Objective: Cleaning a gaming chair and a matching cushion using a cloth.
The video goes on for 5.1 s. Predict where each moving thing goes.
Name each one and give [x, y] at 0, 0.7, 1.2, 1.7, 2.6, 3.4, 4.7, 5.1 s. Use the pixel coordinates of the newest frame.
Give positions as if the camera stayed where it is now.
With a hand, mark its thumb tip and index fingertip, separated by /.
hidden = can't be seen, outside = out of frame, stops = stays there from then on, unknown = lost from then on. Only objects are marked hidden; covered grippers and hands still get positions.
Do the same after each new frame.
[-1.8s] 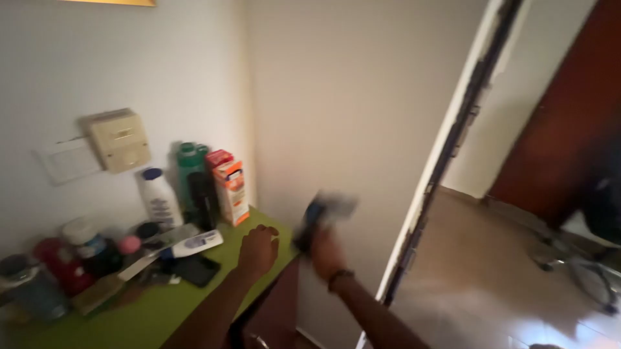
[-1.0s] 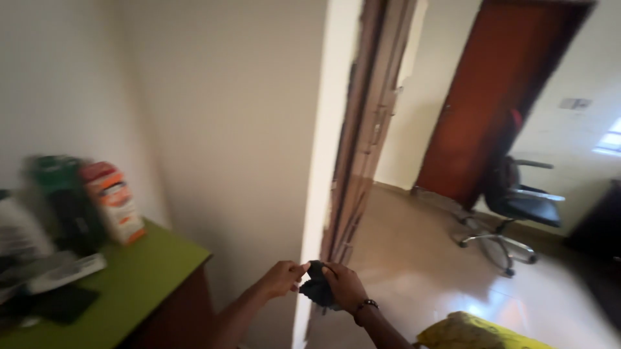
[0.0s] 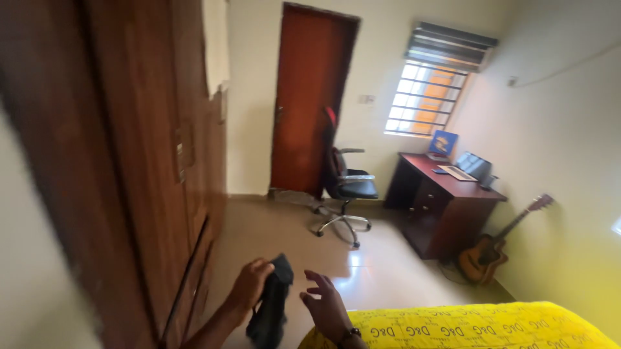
dark blue cloth: [272, 302] [306, 242] [321, 207] [340, 187] [353, 155] [374, 145] [376, 143] [373, 140]
left hand: [270, 262]/[267, 269] [304, 233]/[305, 220] [313, 191]/[317, 188] [331, 168]/[334, 167] [342, 142]/[342, 146] [361, 132]/[362, 134] [382, 133]/[384, 133] [375, 132]/[376, 133]
right hand: [306, 291]/[308, 274] [323, 214]/[326, 223] [319, 185]/[323, 194] [353, 175]/[353, 175] [379, 143]/[375, 151] [399, 142]/[395, 139] [384, 135]/[386, 138] [376, 139]/[377, 141]

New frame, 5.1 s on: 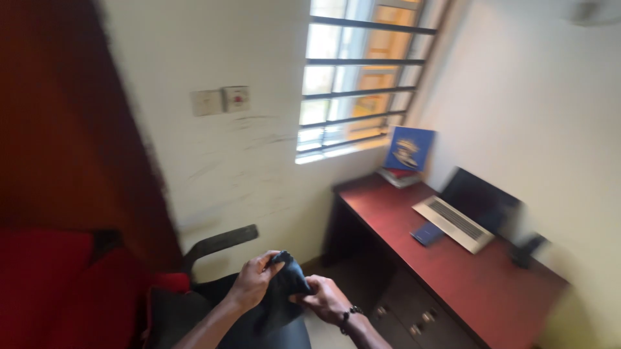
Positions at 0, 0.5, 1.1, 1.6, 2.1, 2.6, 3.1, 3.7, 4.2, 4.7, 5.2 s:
dark blue cloth: [283, 296] [261, 278] [276, 296] [285, 302] [352, 162] [286, 192] [308, 259] [299, 229] [270, 200] [304, 158] [332, 249]
black cushion with red piping: [177, 315] [177, 315] [185, 347] [208, 334] [265, 289] [280, 256] [281, 254] [280, 260] [274, 261] [290, 265] [300, 280]
left hand: [284, 260]/[287, 256] [224, 255]/[225, 253] [176, 341]/[138, 347] [204, 330]/[176, 326] [251, 295]/[227, 292] [268, 269]/[255, 269] [276, 268]/[261, 267] [274, 270]/[259, 272] [268, 280]/[250, 281] [282, 289]/[265, 282] [296, 311]/[274, 304]
right hand: [292, 299]/[296, 293] [282, 276]/[278, 285] [285, 286]/[281, 297] [297, 301]/[293, 297] [342, 184]/[350, 171] [306, 197]/[297, 188] [317, 245]/[314, 243] [311, 240]/[300, 230] [297, 208]/[287, 204] [331, 192]/[320, 174] [334, 237]/[329, 228]

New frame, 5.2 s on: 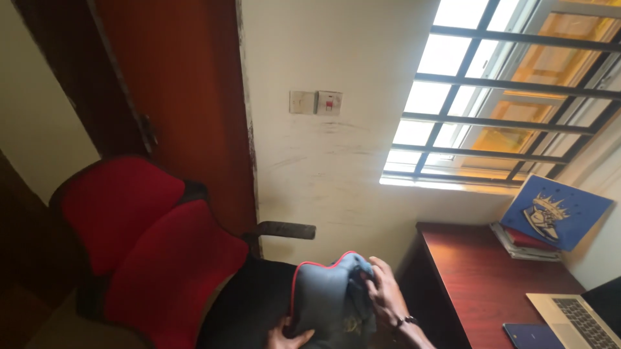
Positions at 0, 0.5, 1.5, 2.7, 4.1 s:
dark blue cloth: [357, 291] [368, 252] [348, 281] [398, 213] [389, 213]
black cushion with red piping: [328, 305] [343, 288] [379, 243] [350, 237] [357, 254]
left hand: [310, 332]/[295, 312] [326, 306]/[312, 291] [353, 246]/[347, 248] [325, 245]/[322, 236] [352, 250]/[349, 251]
right hand: [365, 279]/[365, 267] [363, 239]/[364, 238] [363, 265]/[346, 275] [396, 218]/[390, 216] [383, 216]/[378, 218]

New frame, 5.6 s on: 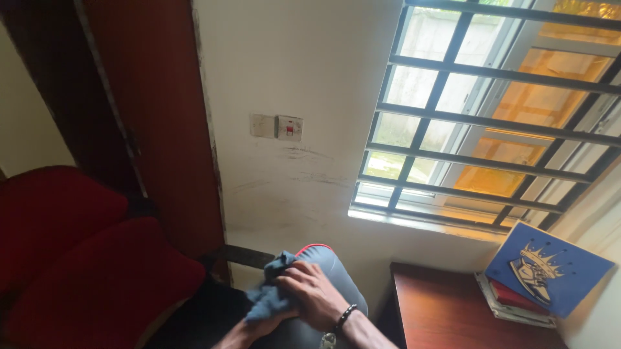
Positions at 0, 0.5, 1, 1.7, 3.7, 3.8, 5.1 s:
dark blue cloth: [274, 286] [297, 263] [321, 259] [377, 259] [360, 239] [327, 232] [350, 225]
black cushion with red piping: [328, 296] [317, 319] [306, 303] [307, 299] [299, 296] [301, 295] [309, 286]
left hand: [300, 313]/[293, 291] [301, 316]/[297, 293] [284, 320]/[280, 296] [253, 329]/[259, 309] [262, 313]/[263, 296] unknown
right hand: [294, 305]/[276, 281] [315, 274]/[301, 251] [335, 270]/[326, 248] [369, 262]/[364, 263] [338, 257]/[329, 242] [333, 253]/[321, 242] [347, 231]/[343, 237]

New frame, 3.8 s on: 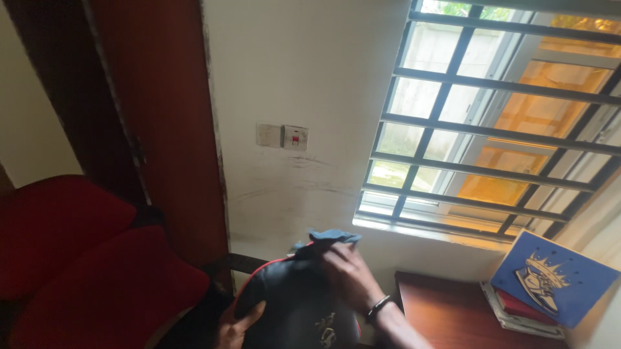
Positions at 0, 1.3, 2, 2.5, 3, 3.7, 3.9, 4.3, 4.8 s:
dark blue cloth: [328, 244] [351, 237] [296, 252] [334, 263] [359, 240] [360, 263] [350, 267] [327, 276] [289, 290]
black cushion with red piping: [302, 310] [311, 300] [305, 318] [293, 302] [299, 304] [291, 302] [293, 305] [298, 303] [311, 301]
right hand: [335, 266]/[323, 255] [349, 243]/[345, 249] [289, 272]/[287, 253] [337, 262]/[332, 255] [352, 248]/[351, 245] [367, 251]/[361, 252] [347, 252]/[333, 263] [318, 270]/[324, 270] [280, 343]/[270, 321]

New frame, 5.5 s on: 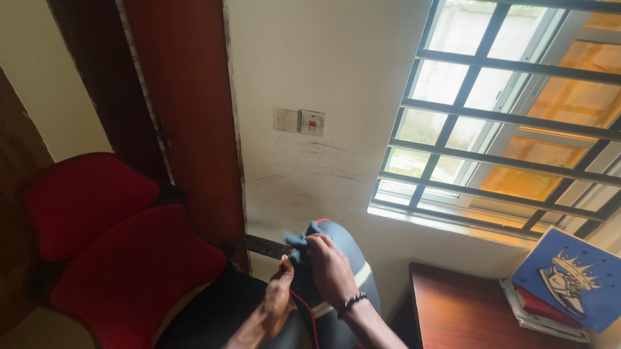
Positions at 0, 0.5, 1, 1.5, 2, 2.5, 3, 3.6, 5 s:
dark blue cloth: [301, 247] [321, 248] [309, 253] [283, 270] [278, 285] [304, 255] [385, 229] [375, 221] [323, 227]
black cushion with red piping: [335, 286] [314, 291] [311, 292] [323, 283] [330, 286] [330, 272] [316, 279] [321, 278] [314, 279]
left hand: [283, 255]/[306, 260] [280, 258]/[296, 258] [274, 259]/[292, 265] [269, 258]/[286, 258] [275, 258]/[295, 265] [269, 245]/[288, 245] [251, 250]/[264, 247] [243, 251]/[264, 254] [287, 270]/[292, 259]
right hand: [309, 256]/[302, 244] [326, 255]/[322, 246] [337, 257]/[322, 249] [292, 288]/[283, 267] [300, 298]/[285, 275] [332, 279]/[317, 261] [379, 229]/[371, 227] [365, 225]/[359, 233] [333, 249]/[323, 231]

